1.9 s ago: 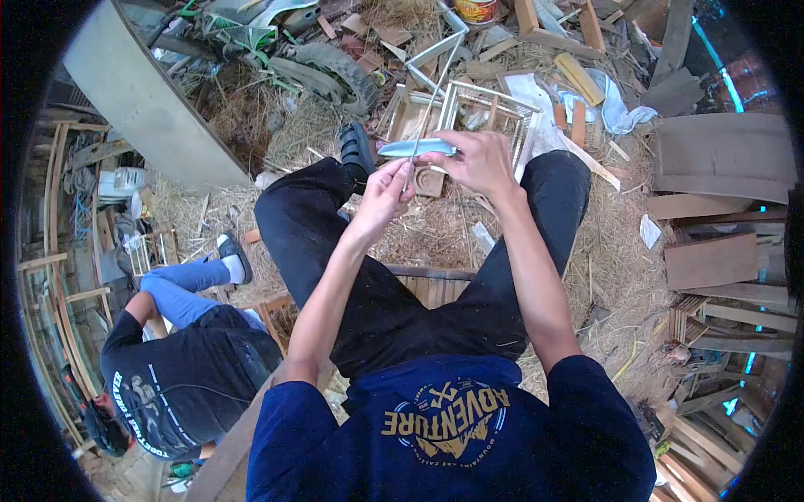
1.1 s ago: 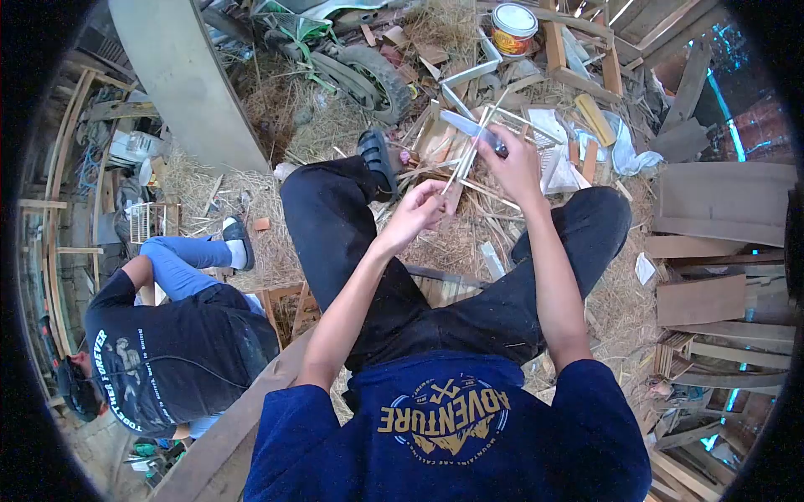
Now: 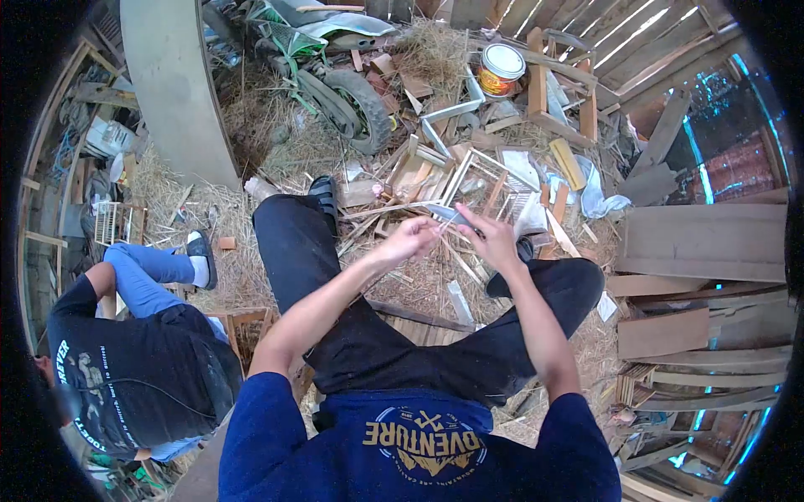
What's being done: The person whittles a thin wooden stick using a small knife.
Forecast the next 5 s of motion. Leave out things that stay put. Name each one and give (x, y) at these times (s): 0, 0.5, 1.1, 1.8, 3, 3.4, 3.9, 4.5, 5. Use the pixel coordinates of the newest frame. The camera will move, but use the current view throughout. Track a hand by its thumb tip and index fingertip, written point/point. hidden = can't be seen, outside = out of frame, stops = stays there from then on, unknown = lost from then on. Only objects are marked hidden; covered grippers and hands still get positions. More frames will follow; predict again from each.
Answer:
small knife: (459, 218) (451, 202) (557, 179) (471, 207) (470, 178) (460, 190) (425, 203) (448, 205) (453, 203)
thin wooden stick: (450, 222) (444, 211) (444, 199) (457, 191) (459, 169) (457, 164) (445, 156) stops
left hand: (439, 229)/(443, 232) (441, 219)/(443, 222) (422, 227)/(427, 229) (438, 224)/(447, 211) (424, 222)/(431, 212) (423, 222)/(430, 212) (417, 214)/(423, 214) stops
right hand: (460, 228)/(460, 203) (446, 211)/(464, 167) (551, 172)/(570, 166) (466, 215)/(469, 205) (457, 180)/(456, 185) (445, 188)/(448, 185) (424, 211)/(430, 193) (441, 215)/(448, 198) (444, 212)/(456, 193)

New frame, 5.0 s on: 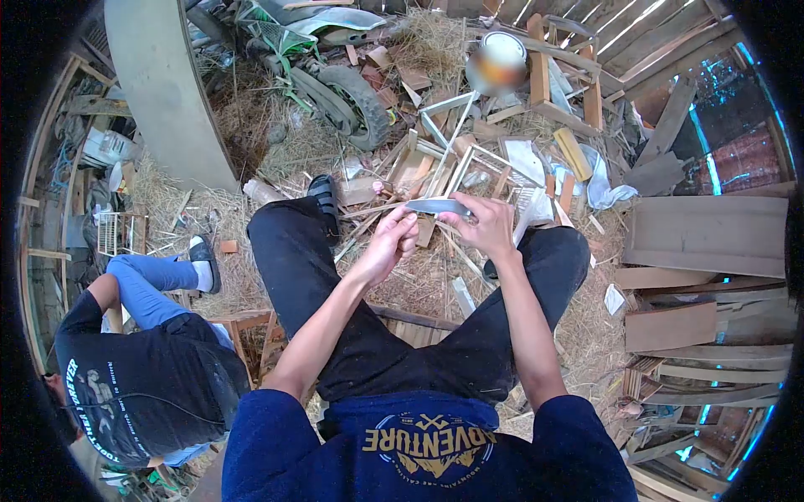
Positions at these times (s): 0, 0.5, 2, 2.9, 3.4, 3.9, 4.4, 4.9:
small knife: (452, 207) (470, 192) (442, 211) (470, 200) (483, 186) (442, 198) (467, 193) (455, 213)
thin wooden stick: (442, 159) (445, 169) (413, 184) (436, 189) (436, 203) (415, 212) (403, 236) (405, 225)
left hand: (413, 215)/(420, 214) (411, 229)/(419, 216) (412, 219)/(418, 218) (424, 228)/(426, 234) (429, 231)/(436, 236) (416, 216)/(423, 204) (411, 221)/(423, 207) (410, 219)/(420, 203)
right hand: (443, 217)/(456, 196) (464, 200)/(477, 187) (437, 221)/(448, 206) (460, 211)/(477, 201) (475, 193)/(489, 185) (436, 208)/(449, 194) (460, 203)/(473, 189) (450, 222)/(462, 208)

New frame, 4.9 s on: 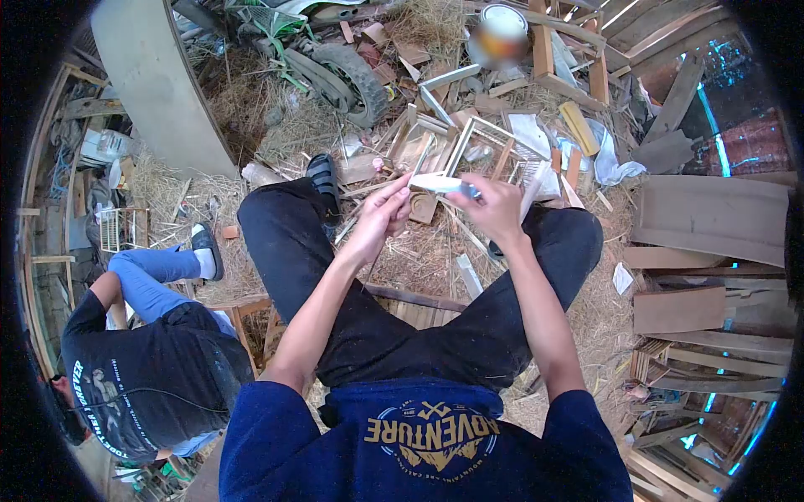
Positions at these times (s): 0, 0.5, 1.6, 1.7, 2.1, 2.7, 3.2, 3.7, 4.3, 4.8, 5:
small knife: (454, 186) (449, 173) (447, 173) (438, 187) (506, 143) (452, 175) (454, 173) (430, 196) (450, 173) (403, 193) (403, 193)
thin wooden stick: (401, 201) (401, 217) (405, 211) (413, 223) (412, 226) (403, 224) (400, 210) (404, 220) (406, 220) (402, 199) (403, 194)
left hand: (406, 194)/(416, 176) (411, 204)/(418, 187) (414, 200)/(422, 183) (422, 212)/(430, 198) (418, 224)/(426, 208) (410, 205)/(418, 197) (406, 200)/(414, 188) (416, 210)/(425, 213) (414, 204)/(425, 204) (405, 198)/(409, 201) (401, 199)/(406, 202)
right hand: (448, 196)/(461, 181) (441, 184)/(461, 173) (435, 181)/(455, 177) (430, 198)/(453, 187) (486, 141)/(498, 150) (444, 183)/(464, 178) (445, 183)/(467, 178) (428, 200)/(448, 191) (443, 181)/(458, 174) (414, 200)/(411, 184) (415, 202)/(412, 184)

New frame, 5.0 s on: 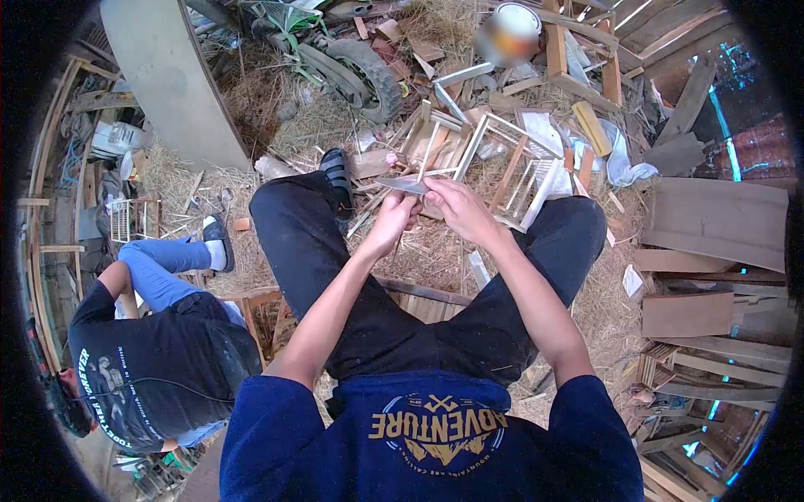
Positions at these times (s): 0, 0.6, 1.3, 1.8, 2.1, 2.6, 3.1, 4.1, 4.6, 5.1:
small knife: (417, 187) (414, 189) (417, 190) (446, 159) (464, 145) (453, 158) (520, 123) (502, 158) (457, 181) (442, 177)
thin wooden stick: (417, 188) (414, 190) (413, 200) (413, 204) (413, 214) (411, 212) (408, 231) (435, 204) (407, 153) (402, 137)
left hand: (415, 193)/(421, 196) (415, 194)/(422, 200) (414, 200)/(415, 204) (418, 195)/(422, 204) (416, 203)/(426, 212) (421, 190)/(432, 193) (418, 207)/(425, 218) (447, 204)/(443, 198) (413, 170)/(397, 146) (428, 184)/(438, 184)
right hand: (430, 196)/(427, 178) (426, 198)/(423, 184) (428, 199)/(426, 181) (456, 170)/(456, 154) (472, 157)/(474, 140) (452, 165)/(455, 159) (521, 134)/(524, 131) (488, 158)/(488, 148) (454, 203)/(452, 179) (432, 192)/(429, 172)

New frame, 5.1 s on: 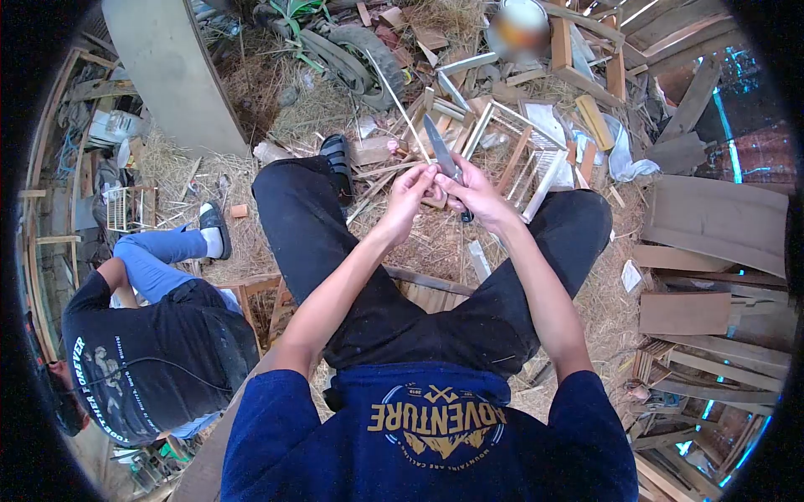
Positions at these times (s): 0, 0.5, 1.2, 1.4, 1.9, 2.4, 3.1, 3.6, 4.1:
small knife: (447, 163) (428, 160) (423, 171) (422, 172) (427, 175) (429, 176) (438, 163) (488, 125) (478, 138)
thin wooden stick: (407, 122) (417, 109) (439, 111) (440, 112) (450, 109) (454, 114) (440, 109) (460, 133) (455, 147)
left hand: (432, 170)/(443, 171) (417, 167)/(423, 172) (423, 179)/(430, 179) (423, 185)/(430, 183) (424, 187)/(433, 183) (429, 188)/(431, 193) (423, 172)/(425, 182) (429, 195)/(431, 206) (442, 168)/(453, 180)
right hand: (437, 178)/(433, 158) (436, 171)/(440, 158) (431, 181)/(440, 171) (433, 183)/(439, 171) (436, 188)/(448, 177) (439, 188)/(450, 174) (447, 172)/(459, 161) (493, 137)/(507, 136) (483, 150)/(495, 151)

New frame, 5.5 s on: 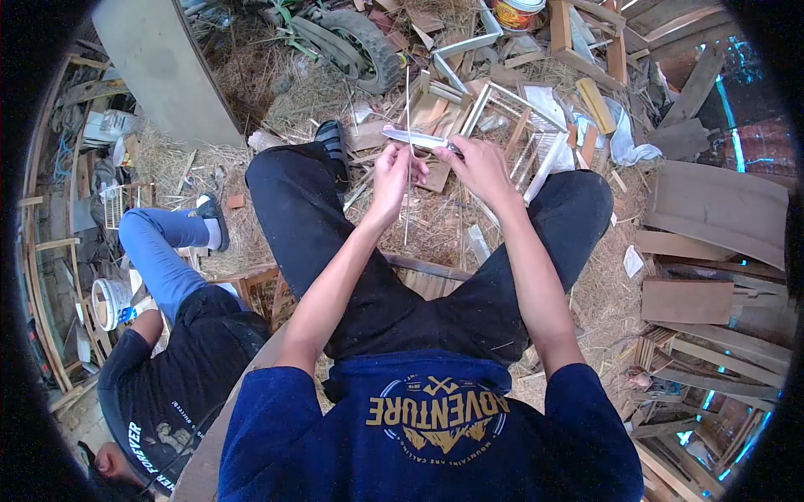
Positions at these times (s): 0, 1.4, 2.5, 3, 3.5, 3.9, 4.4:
small knife: (430, 142) (472, 119) (471, 113) (467, 125) (495, 102) (478, 119) (477, 122)
thin wooden stick: (408, 153) (413, 161) (437, 169) (449, 172) (441, 168) (436, 170) (436, 174)
left hand: (407, 145)/(415, 150) (411, 163)/(416, 147) (424, 186)/(433, 171) stops
right hand: (439, 152)/(456, 153) (481, 132)/(489, 139) (484, 122)/(485, 131) (484, 122)/(480, 142) (509, 111)/(502, 131) (496, 122)/(493, 142) (491, 129)/(487, 146)

